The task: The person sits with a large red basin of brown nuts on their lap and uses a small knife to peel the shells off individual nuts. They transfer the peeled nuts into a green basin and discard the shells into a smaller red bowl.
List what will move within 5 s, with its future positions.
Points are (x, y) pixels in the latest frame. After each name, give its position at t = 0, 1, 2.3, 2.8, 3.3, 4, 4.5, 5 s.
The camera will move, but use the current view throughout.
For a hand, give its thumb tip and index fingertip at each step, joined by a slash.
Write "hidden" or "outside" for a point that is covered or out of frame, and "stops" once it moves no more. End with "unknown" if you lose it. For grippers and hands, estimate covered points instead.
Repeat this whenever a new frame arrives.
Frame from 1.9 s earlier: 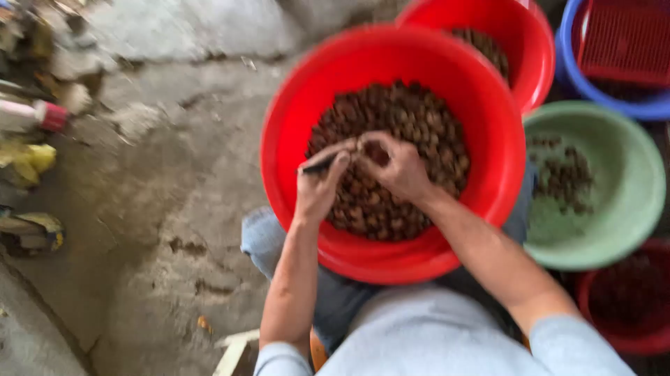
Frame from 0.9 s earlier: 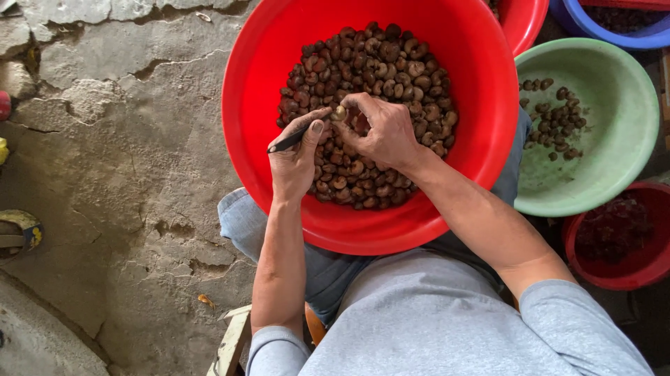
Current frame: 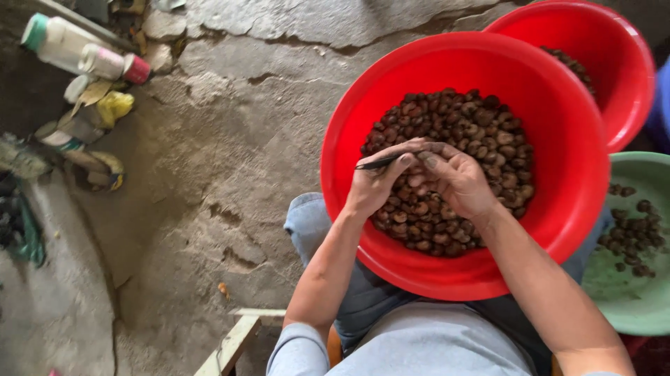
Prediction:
left hand: (413, 155)/(423, 148) (406, 160)/(409, 150) (412, 159)/(419, 151) stops
right hand: (432, 160)/(423, 150) (628, 167)/(636, 152) (428, 161)/(419, 154) (431, 153)/(426, 149) (428, 161)/(425, 143) (424, 166)/(423, 145) (423, 169)/(425, 149) (427, 165)/(424, 151)

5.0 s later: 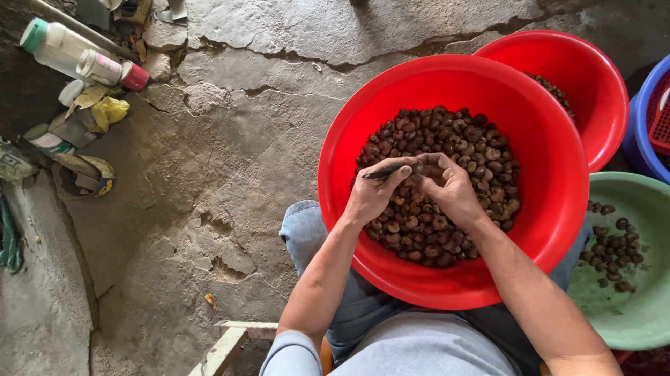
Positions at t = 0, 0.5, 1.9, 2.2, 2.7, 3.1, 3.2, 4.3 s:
small black-handled knife: (385, 171) (384, 172) (371, 167) (373, 170) (363, 166) (365, 167) (365, 165) (378, 170)
brown nut: (420, 168) (422, 165) (596, 162) hidden hidden hidden hidden hidden
left hand: (407, 169)/(414, 162) (415, 170)/(419, 163) (396, 163)/(398, 153) (398, 165)/(400, 154) (384, 154)/(389, 145) (386, 156)/(388, 148) (385, 155)/(388, 147) (404, 164)/(409, 158)
right hand: (417, 176)/(415, 163) (422, 174)/(424, 156) (579, 162)/(603, 145) (632, 204)/(657, 183) (386, 216)/(387, 203) (379, 229)/(377, 202) (378, 227)/(374, 200) (410, 164)/(411, 155)

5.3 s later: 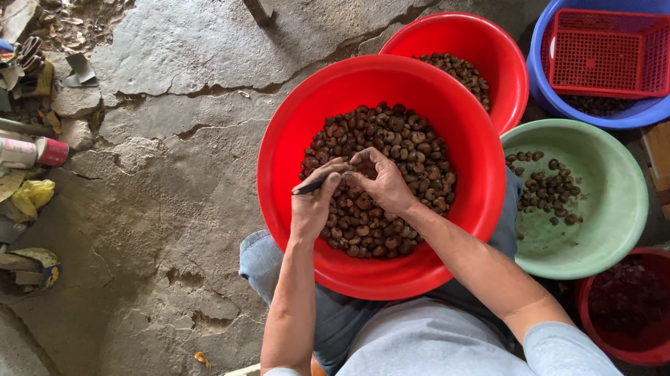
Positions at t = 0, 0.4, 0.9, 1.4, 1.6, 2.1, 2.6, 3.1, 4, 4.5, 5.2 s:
small black-handled knife: (314, 185) (317, 184) (315, 185) (318, 186) (318, 186) (318, 186) (315, 185) (312, 185) (312, 183) (309, 181) (301, 179)
left hand: (338, 171)/(344, 162) (340, 171)/(345, 163) (336, 170)/(342, 160) (339, 172)/(345, 163) (339, 173)/(344, 163) (339, 173)/(344, 164) (338, 173)/(343, 163) (335, 172)/(342, 164) (331, 173)/(338, 163) (328, 170)/(335, 161) (320, 164)/(320, 157)
right hand: (346, 172)/(353, 165) (349, 171)/(349, 164) (351, 169)/(348, 163) (345, 175)/(342, 162) (347, 172)/(342, 161) (348, 172)/(343, 159) (345, 175)/(338, 161) (352, 169)/(345, 163) (353, 169)/(346, 160) (352, 168)/(346, 159) (485, 140)/(496, 128)

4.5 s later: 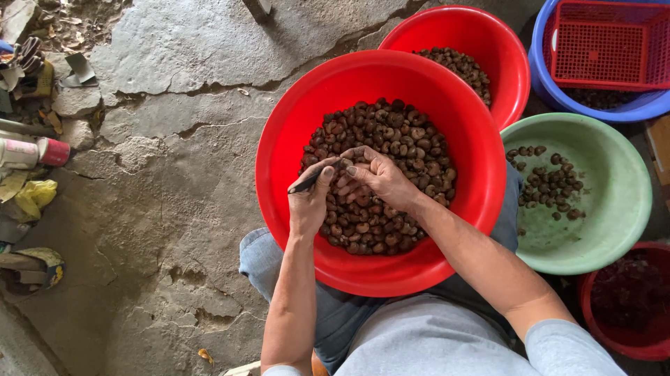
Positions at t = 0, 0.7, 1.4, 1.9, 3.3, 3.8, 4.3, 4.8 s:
small black-handled knife: (309, 181) (300, 179) (299, 176) (301, 175) (314, 180) (307, 181) (303, 177) (294, 178)
brown nut: hidden hidden hidden hidden (347, 169) (347, 166) (543, 131) hidden
left hand: (327, 170)/(334, 160) (319, 164)/(319, 156) (319, 166)/(321, 157) (320, 164)/(323, 156) (338, 168)/(345, 162) (331, 167)/(336, 161) (316, 163)/(327, 157) (314, 167)/(315, 157)
right hand: (351, 168)/(346, 158) (484, 137)/(495, 124) (364, 181)/(358, 171) (354, 188)/(357, 177) (344, 175)/(344, 153) (357, 172)/(352, 156) (537, 133)/(540, 126) (372, 168)/(366, 156)

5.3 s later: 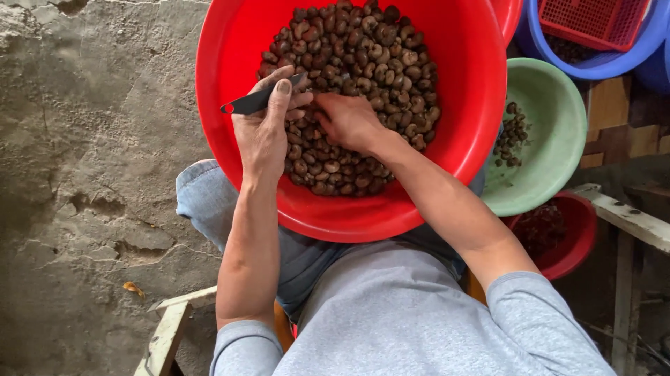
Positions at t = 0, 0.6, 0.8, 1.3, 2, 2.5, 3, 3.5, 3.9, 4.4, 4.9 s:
small black-handled knife: (256, 100) (282, 107) (281, 107) (285, 112) (283, 112) (295, 112) (293, 114) (298, 112) (298, 108) (299, 113) (289, 116)
brown nut: hidden (322, 87) (324, 85) (330, 88) (326, 92) (333, 100) hidden hidden hidden hidden hidden
left hand: (284, 85)/(287, 69) (312, 97)/(314, 81) (311, 97)/(312, 79) (315, 102)/(320, 85) (309, 101)/(318, 82) (315, 101)/(325, 86) (316, 107)/(317, 93) (318, 109)/(318, 92) (311, 101)/(317, 89) (325, 108)/(326, 97) (324, 109)/(333, 101)
right hand: (322, 118)/(315, 105) (325, 88)/(315, 78) (324, 90)/(321, 78) (337, 90)/(339, 79) (336, 95)/(333, 80) (330, 102)/(333, 84) (498, 76)/(503, 72) (586, 93)/(576, 94) (381, 109)/(381, 91) (341, 103)/(343, 86) (334, 110)/(334, 88)

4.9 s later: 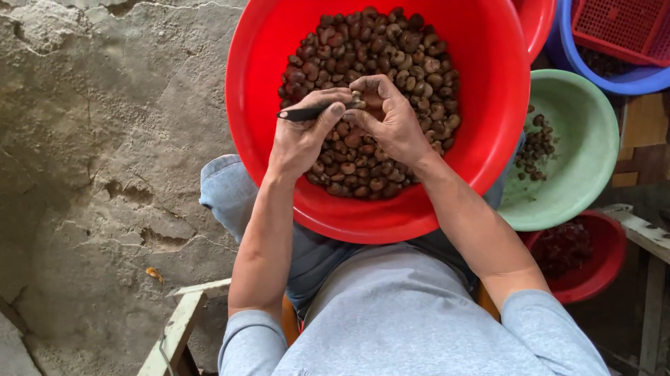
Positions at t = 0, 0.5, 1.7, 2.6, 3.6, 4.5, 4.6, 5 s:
small black-handled knife: (309, 113) (298, 112) (303, 110) (321, 115) (314, 117) (322, 121) (321, 117) (306, 113)
left hand: (343, 106)/(352, 99) (330, 100)/(338, 91) (324, 94)/(327, 82) (341, 107)/(347, 94) (337, 108)/(346, 93) (339, 111)/(345, 98) (337, 112)/(342, 98) (328, 105)/(328, 90)
right hand: (352, 108)/(354, 87) (380, 83)/(381, 67) (347, 156)/(348, 132) (359, 102)/(358, 99) (361, 108)/(362, 90) (371, 100)/(360, 103) (369, 100)/(360, 104) (440, 98)/(440, 88)

